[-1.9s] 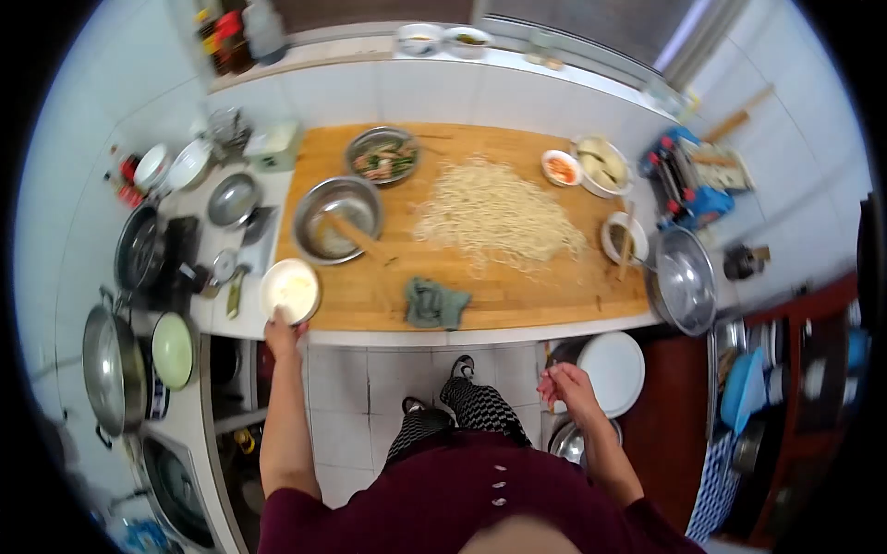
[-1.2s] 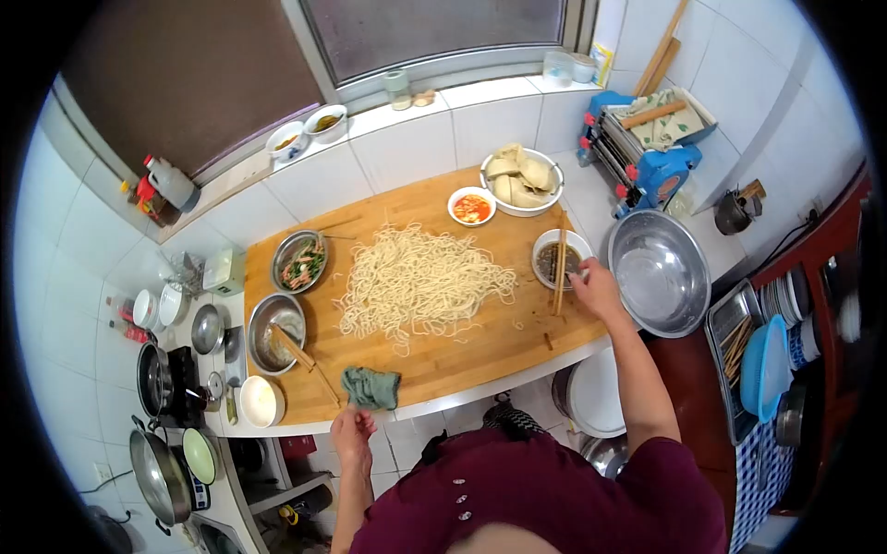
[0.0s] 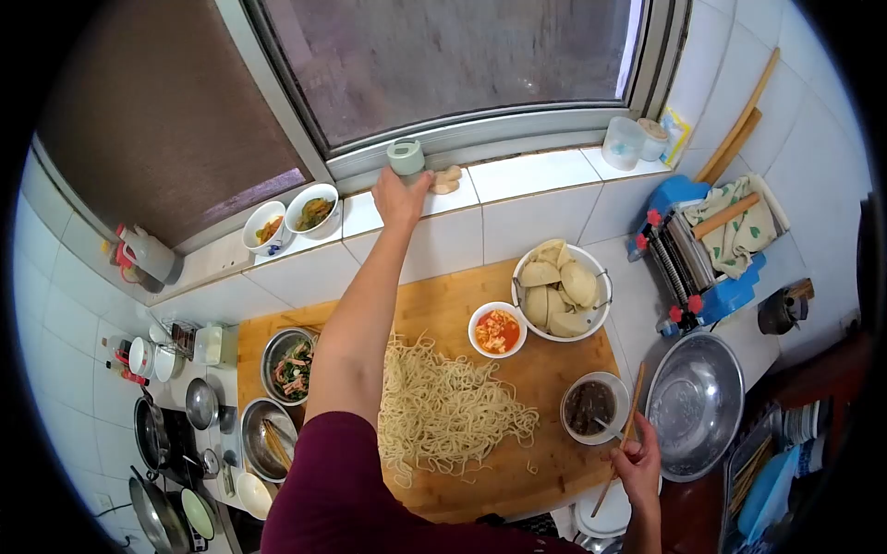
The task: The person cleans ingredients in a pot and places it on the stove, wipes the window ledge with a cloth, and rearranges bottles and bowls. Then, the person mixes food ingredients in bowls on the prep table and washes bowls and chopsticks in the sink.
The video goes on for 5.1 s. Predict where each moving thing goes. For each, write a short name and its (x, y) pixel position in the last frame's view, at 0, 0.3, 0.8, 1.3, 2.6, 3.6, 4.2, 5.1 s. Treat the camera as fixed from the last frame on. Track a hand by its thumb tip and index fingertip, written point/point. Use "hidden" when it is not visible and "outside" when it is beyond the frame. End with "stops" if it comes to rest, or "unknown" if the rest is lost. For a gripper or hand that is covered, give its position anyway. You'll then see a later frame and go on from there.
pair of wooden chopsticks: (621, 438) (632, 415) (673, 411) (684, 402) (685, 433) (675, 413) (655, 388) (615, 422)
small jar with green lid: (406, 162) (396, 156) (575, 138) (596, 138) stops
white bowl of dark sauce with spoon: (595, 409) (595, 409) (595, 409) (595, 409) (592, 405) (376, 202) (375, 187) (375, 189)
left hand: (430, 172)/(396, 164) (420, 159)/(395, 157) (594, 149)/(566, 137) (555, 161)/(538, 135) (566, 405)/(572, 383) (353, 223)/(360, 219) (349, 201)/(360, 203) (479, 337)/(480, 323)
right hand: (615, 448)/(639, 411) (628, 431)/(634, 404) (670, 429)/(675, 408) (678, 414)/(681, 395) (676, 449)/(681, 427) (670, 425)/(673, 403) (651, 405)/(652, 384) (606, 438)/(610, 415)

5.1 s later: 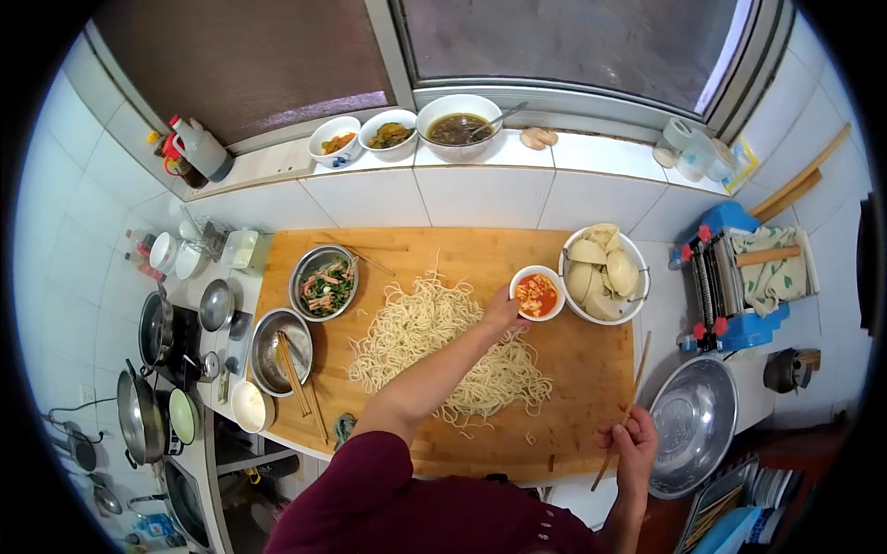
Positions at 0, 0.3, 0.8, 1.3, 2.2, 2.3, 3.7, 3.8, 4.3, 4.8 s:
pair of wooden chopsticks: (626, 411) (628, 416) (609, 393) (577, 375) (568, 412) (570, 430) (261, 526) (260, 527) (296, 518) (537, 450)
small white bowl of red chili sauce: (536, 294) (530, 298) (326, 199) (277, 153) (286, 149) stops
green cloth: (344, 427) (344, 427) (344, 427) (344, 427) (344, 427) (344, 427) (344, 427) (344, 427) (344, 427) (365, 441)
left hand: (519, 296)/(522, 283) (508, 297)/(512, 286) (304, 204)/(311, 200) (264, 160)/(273, 163) (330, 367)/(343, 368) (367, 431)/(379, 429) (267, 495)/(274, 491) (272, 496)/(279, 493) (299, 489)/(317, 485) (361, 461)/(343, 436)
right hand: (617, 423)/(625, 402) (622, 424)/(626, 406) (605, 400)/(610, 380) (582, 392)/(587, 373) (574, 411)/(567, 399) (573, 419)/(563, 407) (321, 521)/(309, 501) (308, 524)/(298, 499) (345, 496)/(338, 490) (557, 441)/(558, 426)

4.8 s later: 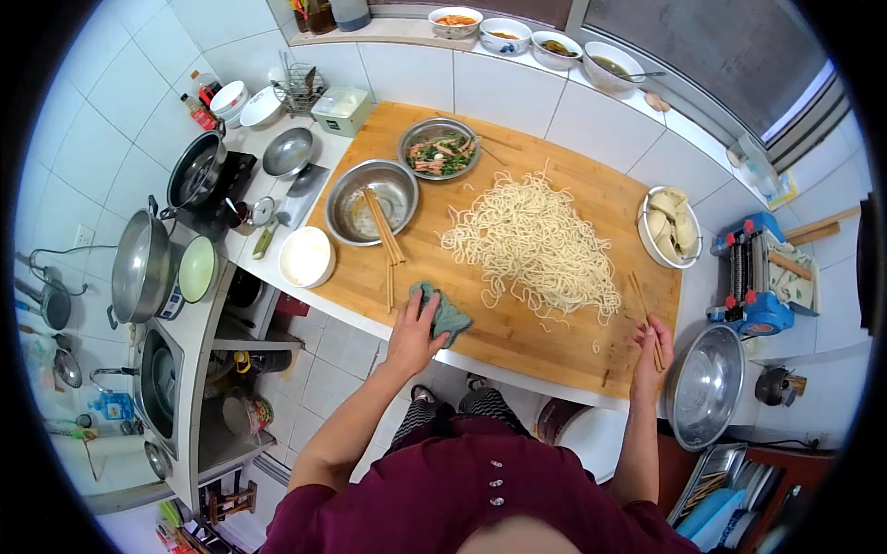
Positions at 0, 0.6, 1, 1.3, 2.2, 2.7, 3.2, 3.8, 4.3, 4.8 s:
pair of wooden chopsticks: (647, 320) (641, 341) (630, 345) (623, 329) (594, 320) (596, 325) hidden hidden hidden hidden
green cloth: (442, 313) (457, 302) (445, 293) (436, 297) (436, 297) (436, 297) (436, 297) (436, 297) hidden hidden
steel mixing bowl with sauce residue: (373, 202) (373, 202) (373, 202) (373, 202) (374, 199) (381, 236) (288, 364) (200, 465) (165, 445) (142, 463)
bundle of wooden chopsticks: (383, 226) (383, 226) (383, 226) (383, 226) (383, 226) (397, 267) (310, 385) (204, 428) (169, 438) (149, 450)
left hand: (441, 330)/(436, 295) (449, 294)/(441, 290) (448, 306)/(442, 291) (422, 309)/(417, 295) (361, 228)/(366, 227) (375, 278)/(374, 263) (295, 400)/(289, 389) (219, 485)/(219, 477) (180, 465)/(181, 459) (157, 477)/(158, 472)
right hand: (652, 326)/(650, 315) (640, 328)/(639, 316) (631, 323)/(630, 310) (630, 333)/(630, 318) (597, 362)/(600, 337) (487, 317)/(476, 313) (333, 417)/(335, 424) (219, 447)/(223, 452) (170, 436)/(177, 440) (130, 430)/(140, 437)

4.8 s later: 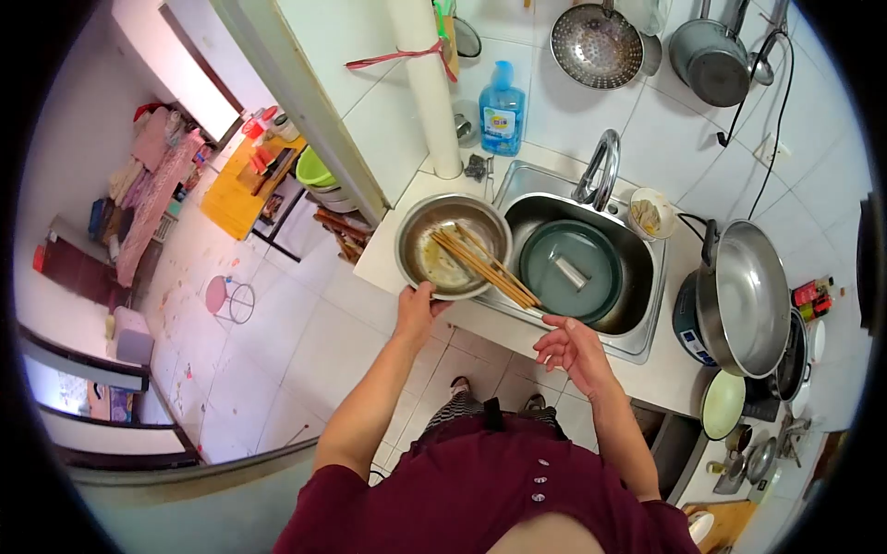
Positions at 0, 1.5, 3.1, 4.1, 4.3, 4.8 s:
steel mixing bowl with sauce residue: (453, 247) (295, 299) (315, 275) (316, 287) (323, 280) (374, 238)
bundle of wooden chopsticks: (485, 269) (327, 308) (349, 280) (346, 288) (354, 283) (403, 248)
small food scrap: hidden hidden (403, 191) (404, 211) (404, 214) hidden
left hand: (432, 282)/(439, 278) (293, 341)/(292, 337) (314, 316)/(313, 314) (317, 328)/(315, 325) (323, 320)/(320, 316) (359, 279)/(359, 271)
right hand: (572, 316)/(547, 316) (421, 237)/(422, 228) (428, 191)/(422, 183) (446, 235)/(450, 229) (410, 215)/(414, 206) (410, 140)/(391, 155)

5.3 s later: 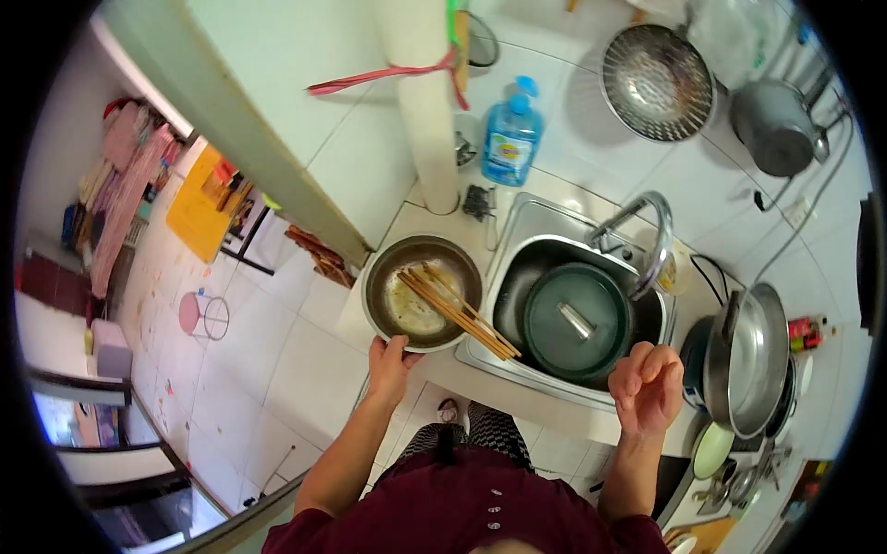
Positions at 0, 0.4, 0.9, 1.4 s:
steel mixing bowl with sauce residue: (423, 291) (429, 268) (430, 258) (430, 258)
bundle of wooden chopsticks: (459, 313) (472, 288) stops
left hand: (403, 333)/(401, 324) (419, 306)/(424, 303) (457, 378)/(463, 383) (549, 444)/(541, 447)
right hand: (683, 364)/(646, 380) (691, 408)/(668, 414) (614, 419)/(621, 403) (621, 516)/(622, 507)

